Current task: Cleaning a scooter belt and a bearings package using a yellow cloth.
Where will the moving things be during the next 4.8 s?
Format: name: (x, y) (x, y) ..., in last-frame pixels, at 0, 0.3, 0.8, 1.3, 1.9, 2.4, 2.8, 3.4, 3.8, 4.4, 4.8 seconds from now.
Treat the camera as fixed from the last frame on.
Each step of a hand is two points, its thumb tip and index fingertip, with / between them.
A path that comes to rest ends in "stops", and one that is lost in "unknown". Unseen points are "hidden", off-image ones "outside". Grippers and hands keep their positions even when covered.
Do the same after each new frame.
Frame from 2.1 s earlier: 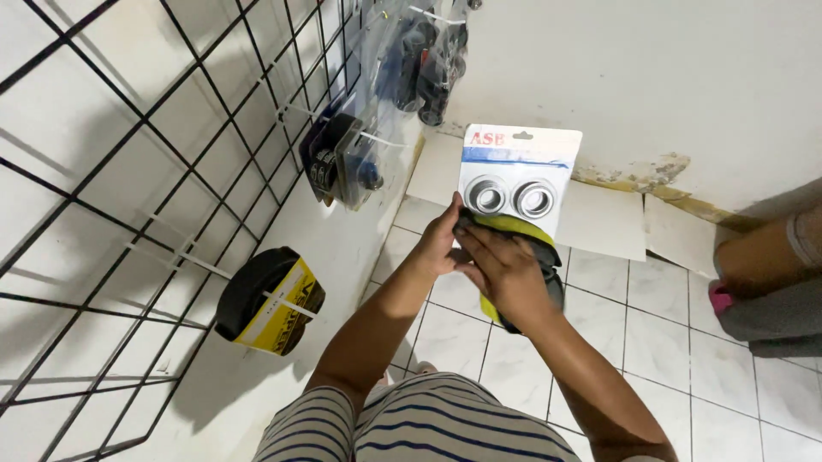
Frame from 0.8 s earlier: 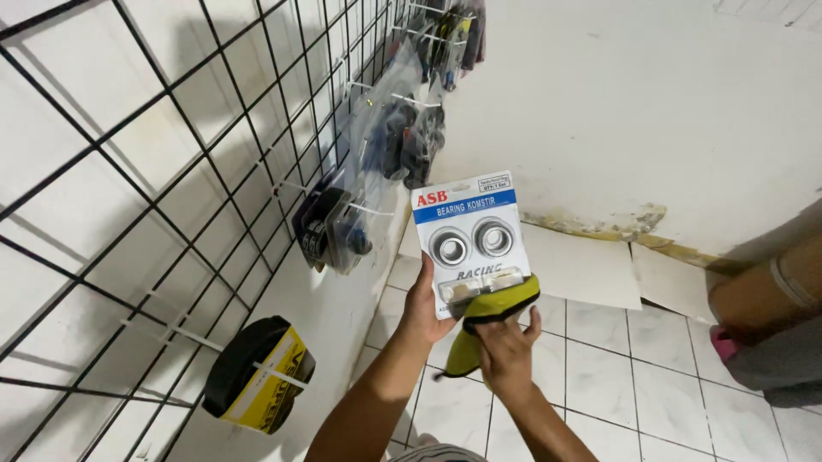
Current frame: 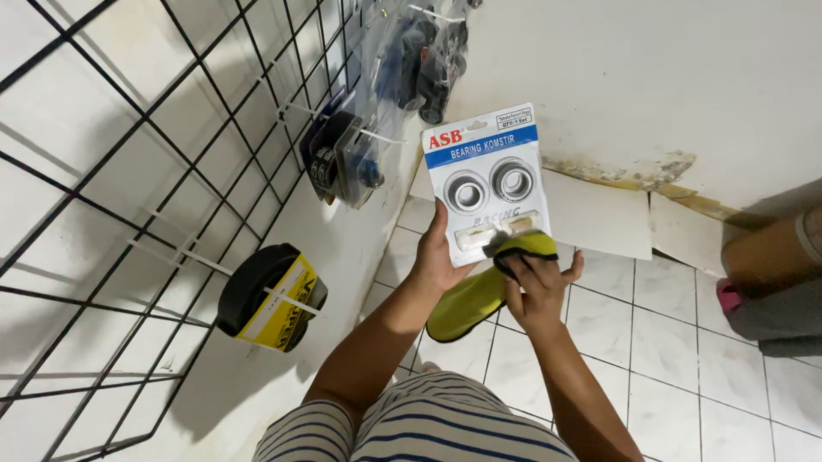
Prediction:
ASB bearings blister package: (491, 187) (495, 193) (497, 191) (497, 202) (478, 199) (472, 200) (461, 189) (471, 187) (482, 193) (472, 191) (455, 202)
yellow and grey cloth: (498, 277) (478, 278) (459, 280) (457, 270) (431, 273) (428, 267) (452, 281) (465, 284) (453, 282) (461, 284) (473, 295)
left hand: (435, 200)/(474, 190) (434, 203)/(481, 205) (424, 210)/(467, 239) (410, 215)/(475, 210) (389, 209)/(453, 209) (387, 205)/(446, 209) (403, 199)/(443, 192) (411, 200)/(453, 185) (417, 199)/(447, 193) (414, 204)/(452, 195) (394, 212)/(438, 201)
right hand: (503, 277)/(500, 258) (460, 305)/(458, 279) (429, 320)/(455, 261) (423, 306)/(448, 246) (407, 308)/(422, 245) (403, 296)/(417, 239) (467, 284)/(460, 263) (473, 289)/(475, 266) (438, 302)/(435, 280) (471, 289)/(460, 274) (499, 286)/(484, 275)

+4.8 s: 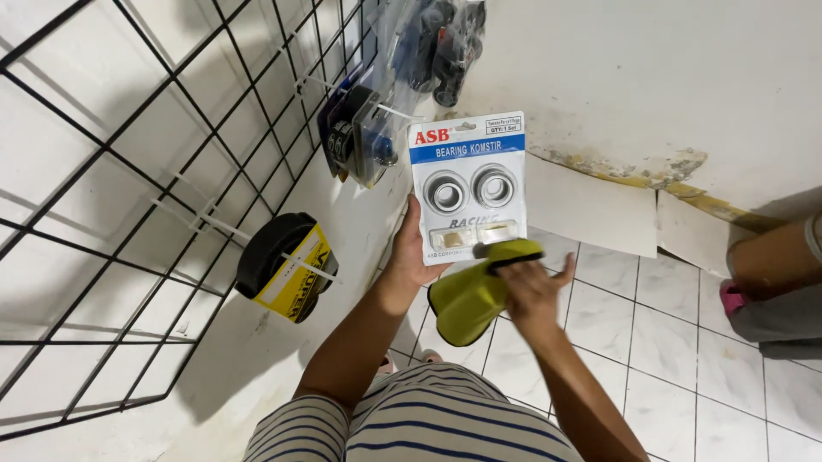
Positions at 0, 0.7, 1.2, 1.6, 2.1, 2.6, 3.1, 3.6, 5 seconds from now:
ASB bearings blister package: (469, 190) (478, 192) (479, 198) (469, 199) (474, 210) (489, 233) (490, 241) (486, 221) (502, 225)
yellow and grey cloth: (482, 285) (475, 280) (527, 274) (502, 271) (517, 269) (510, 272) (515, 269) (495, 292) (503, 277)
left hand: (407, 197)/(451, 188) (418, 204)/(461, 195) (415, 208)/(460, 198) (404, 208)/(452, 200) (409, 216)/(457, 209) (420, 228)/(471, 229) (422, 232)/(466, 235) (422, 220)/(466, 217) (422, 205)/(464, 243)
right hand: (508, 277)/(494, 265) (500, 286)/(482, 279) (533, 278)/(548, 245) (517, 279)/(538, 234) (512, 286)/(538, 232) (525, 284)/(551, 219) (524, 266)/(548, 208) (486, 294)/(506, 258) (449, 296)/(455, 264)

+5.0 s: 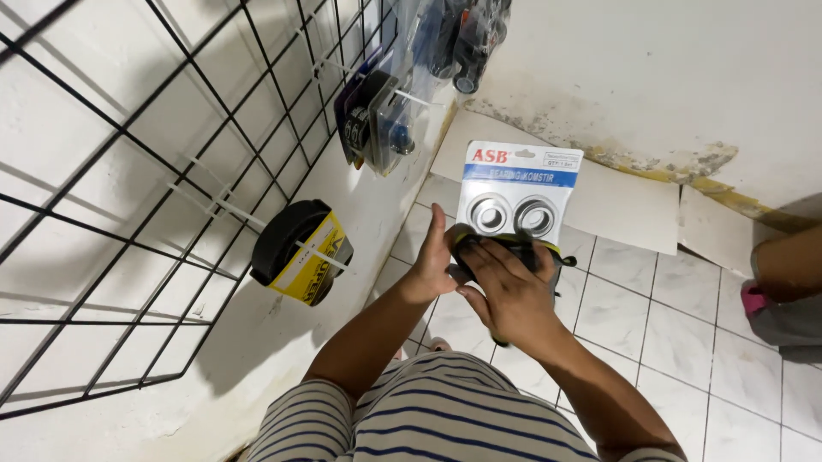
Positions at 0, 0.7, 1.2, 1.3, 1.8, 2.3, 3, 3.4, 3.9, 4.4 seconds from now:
ASB bearings blister package: (512, 214) (502, 206) (510, 207) (514, 212) (507, 202) (492, 208) (500, 204) (494, 199) (500, 200) (484, 204)
yellow and grey cloth: (511, 267) (492, 280) (501, 266) (508, 268) (490, 278) (493, 282) (530, 262) (492, 277) (511, 264) (510, 259)
left hand: (430, 191)/(473, 231) (423, 207)/(480, 203) (435, 203)/(488, 211) (435, 200)/(488, 214) (430, 200)/(490, 199) (420, 208)/(471, 206) (444, 221)/(483, 209) (424, 206)/(477, 197) (436, 213)/(478, 197) (434, 232)/(473, 205)
right hand: (456, 285)/(463, 252) (494, 279)/(498, 246) (458, 285)/(461, 247) (445, 284)/(446, 249) (485, 275)/(486, 244) (502, 277)/(506, 246) (485, 279)/(520, 226) (504, 266)/(510, 240) (500, 261)/(496, 241) (509, 262)/(503, 247)

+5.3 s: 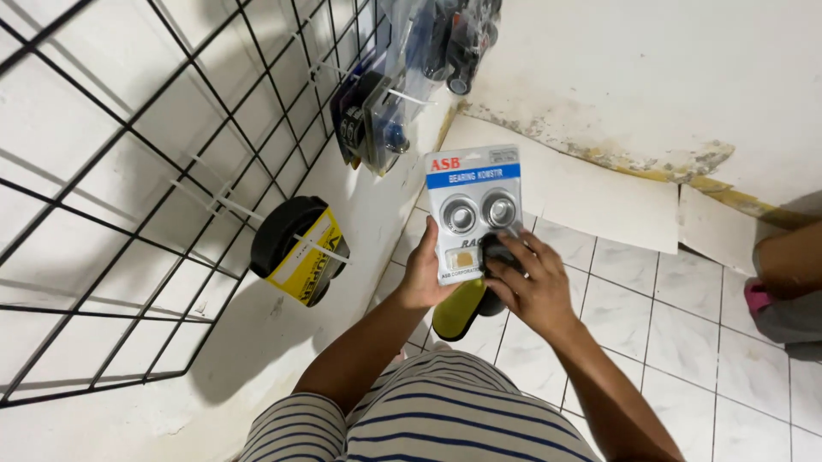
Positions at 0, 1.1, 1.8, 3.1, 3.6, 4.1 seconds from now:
ASB bearings blister package: (477, 213) (485, 214) (482, 203) (500, 204) stops
yellow and grey cloth: (482, 285) (492, 284) (546, 275) (515, 248) (506, 255) (509, 269)
left hand: (428, 216)/(474, 211) (427, 212)/(475, 211) (422, 210)/(469, 201) (437, 208)/(484, 202) (450, 207)/(484, 210) (428, 196)/(486, 208)
right hand: (481, 278)/(488, 260) (497, 284)/(498, 280) (592, 254)/(575, 268) (497, 274)/(484, 255) (469, 268)/(460, 247) (496, 265)/(483, 247)

